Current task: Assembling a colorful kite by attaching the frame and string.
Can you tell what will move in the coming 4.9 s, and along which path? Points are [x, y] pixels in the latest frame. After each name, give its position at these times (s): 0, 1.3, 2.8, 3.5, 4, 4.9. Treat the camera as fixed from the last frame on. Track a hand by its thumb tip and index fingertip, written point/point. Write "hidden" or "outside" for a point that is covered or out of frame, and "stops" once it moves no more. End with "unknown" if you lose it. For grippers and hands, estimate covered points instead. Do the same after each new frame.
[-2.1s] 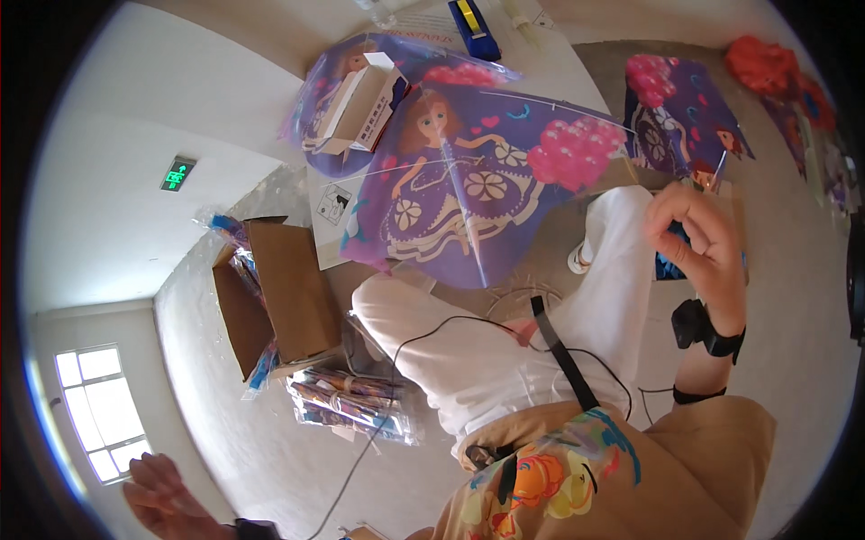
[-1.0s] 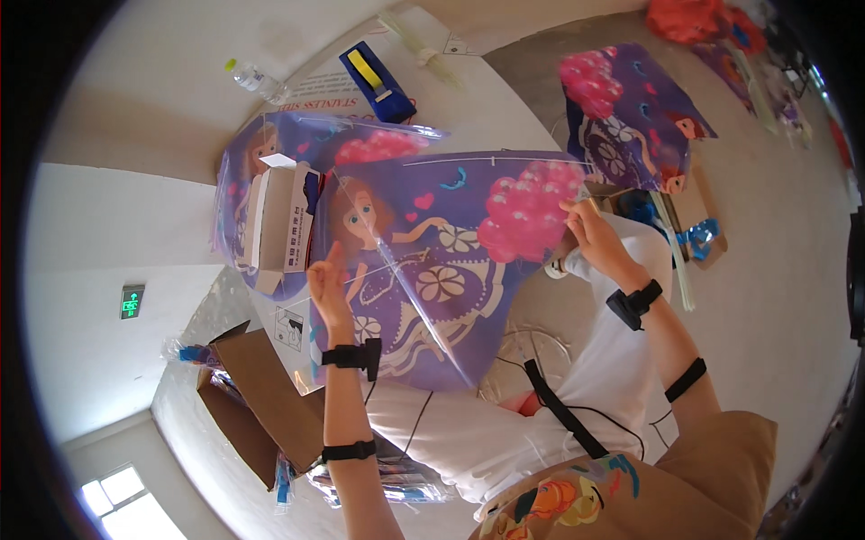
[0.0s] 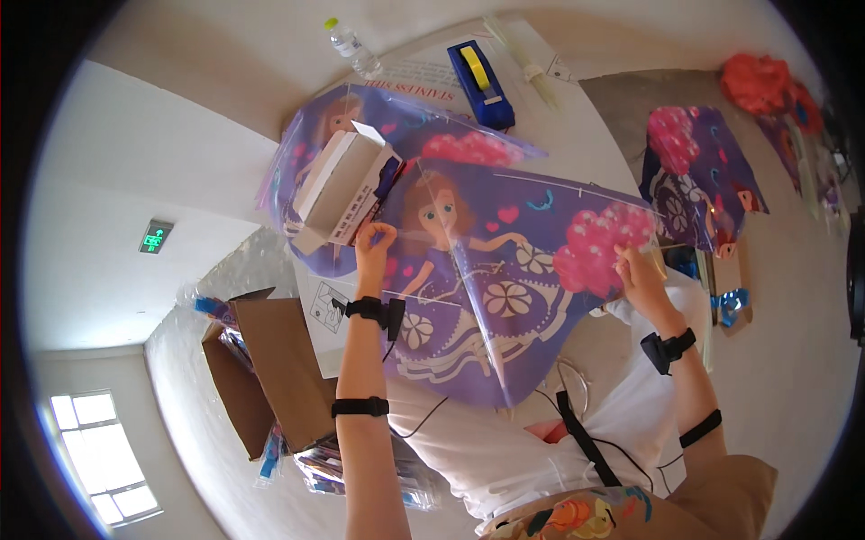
purple princess kite sheet: [473, 274] [473, 274] [501, 265] [505, 269] [510, 269] [503, 272]
strip of clear tape: [497, 243] [512, 240] [483, 241] [506, 251] [546, 240] [556, 384]
left hand: [392, 231]/[390, 233] [401, 243]/[401, 247] [468, 249]/[476, 246] [505, 289]/[479, 245] [504, 290]/[480, 244] [532, 425]/[521, 380]
right hand: [621, 264]/[619, 255] [608, 266]/[607, 250] [488, 255]/[513, 239] [514, 245]/[537, 230] [598, 227]/[620, 219] [612, 402]/[639, 397]

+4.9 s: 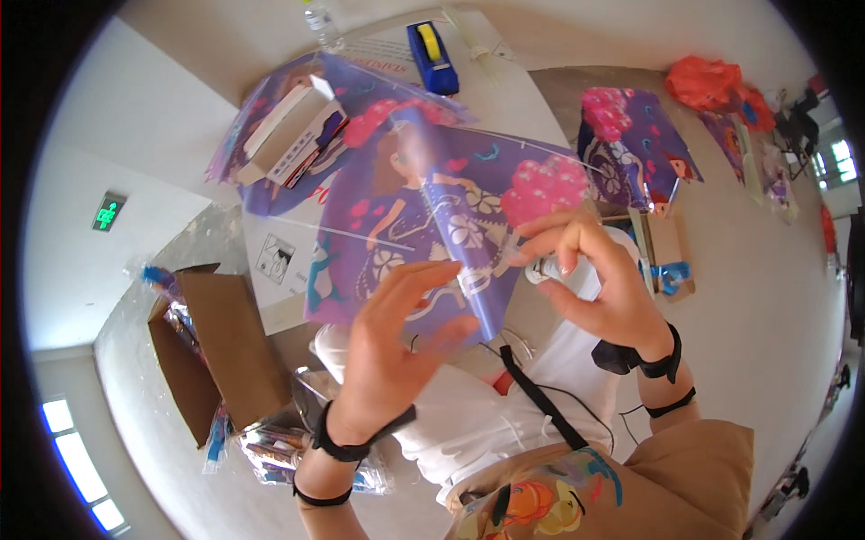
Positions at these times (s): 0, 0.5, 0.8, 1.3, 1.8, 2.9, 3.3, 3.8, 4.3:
strip of clear tape: [489, 267] [474, 349] [513, 362] [492, 329] [481, 336] [479, 304] [407, 344] [400, 244] [410, 235]
left hand: [470, 322]/[453, 269] [427, 389]/[406, 362] [500, 384]/[499, 346] [403, 391]/[395, 389] [227, 349]/[232, 325] [252, 374]/[235, 369] [251, 448]/[233, 435] [273, 288]/[272, 286] [309, 263]/[311, 264]
right hand: [550, 286]/[576, 268] [552, 373]/[582, 354] [542, 397]/[555, 388] [594, 324]/[607, 311] [641, 317]/[638, 320] [612, 261]/[611, 257] [551, 239]/[548, 233] [542, 195]/[537, 182] [535, 197]/[531, 189]

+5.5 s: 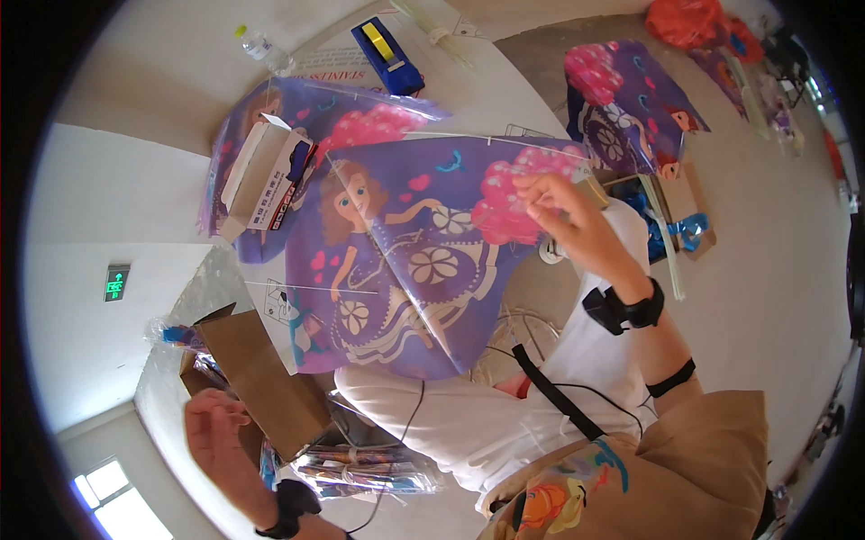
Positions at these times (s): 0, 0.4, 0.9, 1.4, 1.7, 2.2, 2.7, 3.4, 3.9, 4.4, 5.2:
purple princess kite sheet: [399, 252] [399, 252] [399, 252] [407, 234] [410, 240] [405, 244] [399, 251] [400, 246] [402, 248] stops
strip of clear tape: [378, 290] [469, 120] [503, 102] [482, 106] [500, 109] [507, 106] [514, 107] [508, 106] [487, 127] [484, 122] [479, 132]
thin white kite rod: [492, 138] [492, 138] [492, 138] [496, 133] [500, 137] [499, 140] [497, 143] [497, 149] [491, 165] stops
left hand: [217, 403]/[216, 392] [247, 149]/[243, 132] [396, 109]/[371, 87] [401, 140]/[366, 100] [409, 145]/[392, 100] [402, 146]/[395, 101] [403, 144]/[421, 104] [400, 150]/[410, 101] [405, 177]/[357, 138] [400, 174]/[352, 136] [410, 219]/[361, 183]
right hand: [529, 209]/[528, 196] [618, 131]/[620, 129] [611, 148]/[622, 130] [588, 170]/[598, 113] [593, 170]/[601, 114] [591, 163]/[597, 110] [589, 165]/[596, 111] [592, 164]/[601, 110] [591, 161]/[600, 110] [588, 156]/[602, 106] [573, 150]/[594, 106]

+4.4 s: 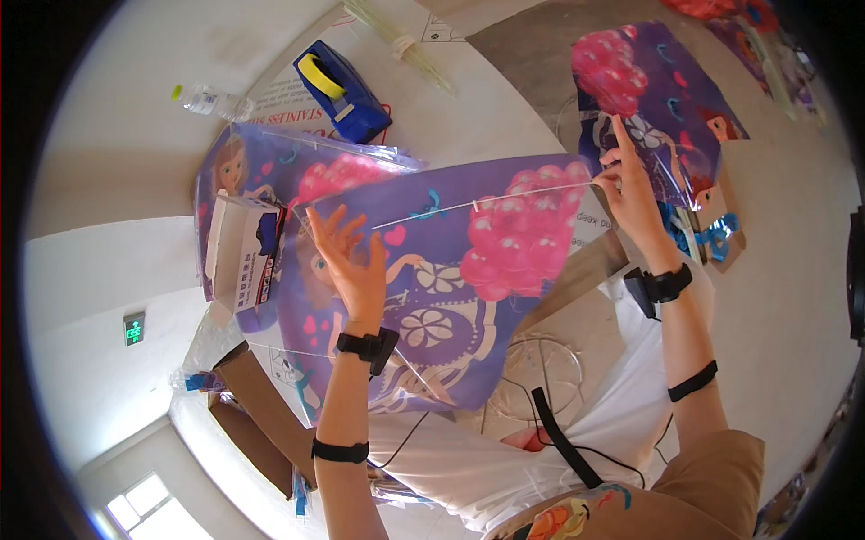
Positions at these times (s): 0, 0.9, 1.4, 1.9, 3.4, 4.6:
purple princess kite sheet: [399, 292] [401, 295] [401, 295] [401, 295] [396, 311] [402, 307]
strip of clear tape: [466, 162] [460, 179] [451, 236] [451, 234] [454, 227] [519, 238]
thin white kite rod: [482, 201] [482, 211] [482, 211] [476, 224] [471, 216] [480, 214]
left hand: [376, 237]/[310, 207] [397, 279]/[333, 254] [387, 299]/[335, 281] [389, 298]/[353, 272] [454, 290]/[408, 236] [432, 294]/[394, 245]
right hand: [603, 182]/[617, 120] [582, 188]/[607, 130] [561, 249]/[570, 199] [547, 246]/[552, 222] [507, 217]/[535, 200] [727, 275]/[731, 253]

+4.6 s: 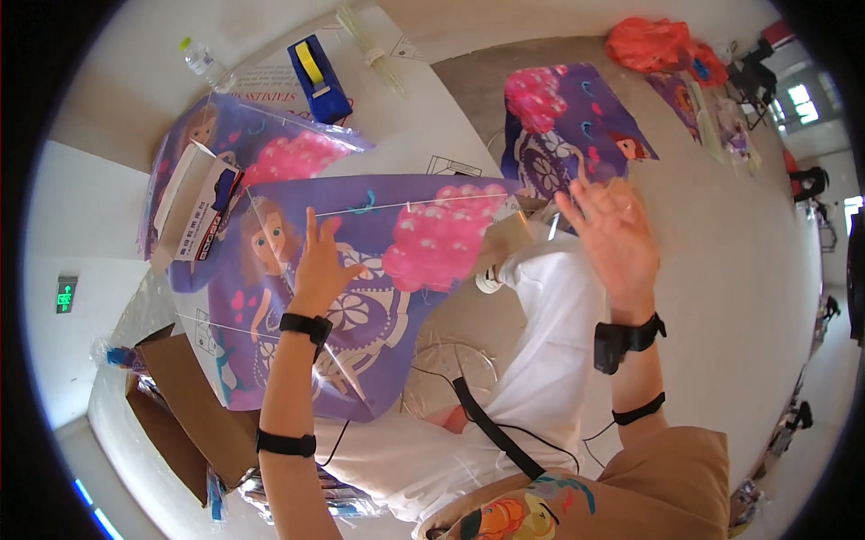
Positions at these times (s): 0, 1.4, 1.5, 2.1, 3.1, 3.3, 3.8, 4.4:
purple princess kite sheet: [330, 286] [315, 282] [315, 282] [315, 282] [315, 282] [315, 282] [315, 282] [300, 289]
strip of clear tape: [446, 202] [504, 416] [504, 412] [519, 370] hidden hidden hidden hidden
thin white kite rod: [412, 202] [422, 203] [422, 203] [422, 203] [422, 203] [422, 203] [411, 200] [395, 220]
left hand: [361, 268]/[334, 219] [330, 438]/[330, 431] [331, 429]/[330, 422] [402, 374]/[399, 365] [460, 354]/[454, 349] [460, 383]/[449, 369] [379, 261]/[356, 228] [358, 275]/[339, 241]
right hand: [619, 217]/[621, 201] [688, 363]/[679, 361] [686, 362]/[677, 360] [633, 354]/[641, 361] [573, 346]/[561, 343] [623, 315]/[626, 309] [446, 197]/[443, 188] [419, 209]/[421, 204]

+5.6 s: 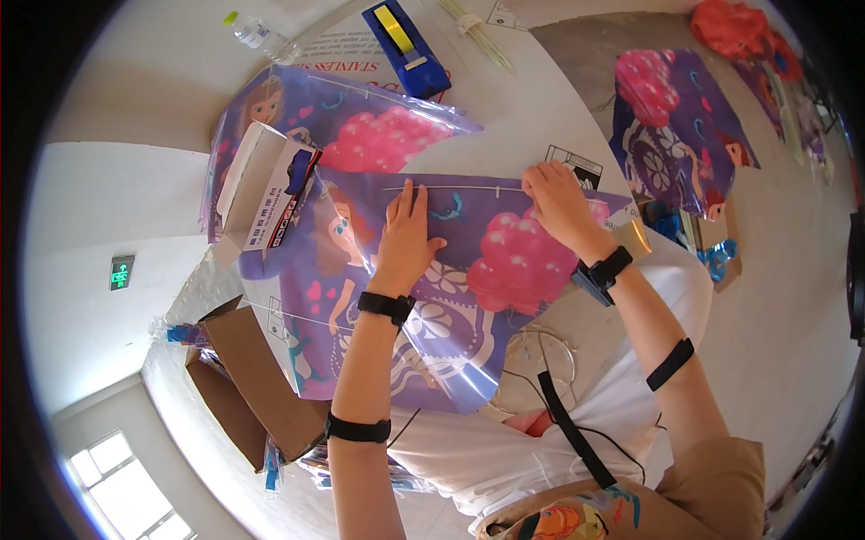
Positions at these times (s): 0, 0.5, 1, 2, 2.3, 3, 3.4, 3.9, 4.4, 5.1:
purple princess kite sheet: [406, 281] [405, 284] [424, 238] [414, 280] stops
thin white kite rod: [497, 189] [499, 186] [476, 184] [503, 182] [499, 184] stops
left hand: [437, 242]/[422, 187] [434, 246]/[424, 184] [404, 248]/[405, 186] [434, 243]/[429, 180] [434, 244]/[429, 180] [436, 244]/[431, 180] [431, 244]/[425, 182] [428, 240]/[422, 182] unknown
right hand: [537, 202]/[532, 187] [542, 196]/[532, 186] [488, 202]/[493, 184] [512, 196]/[514, 184] [511, 192]/[512, 183] [503, 193]/[505, 186] [517, 191]/[510, 184] stops

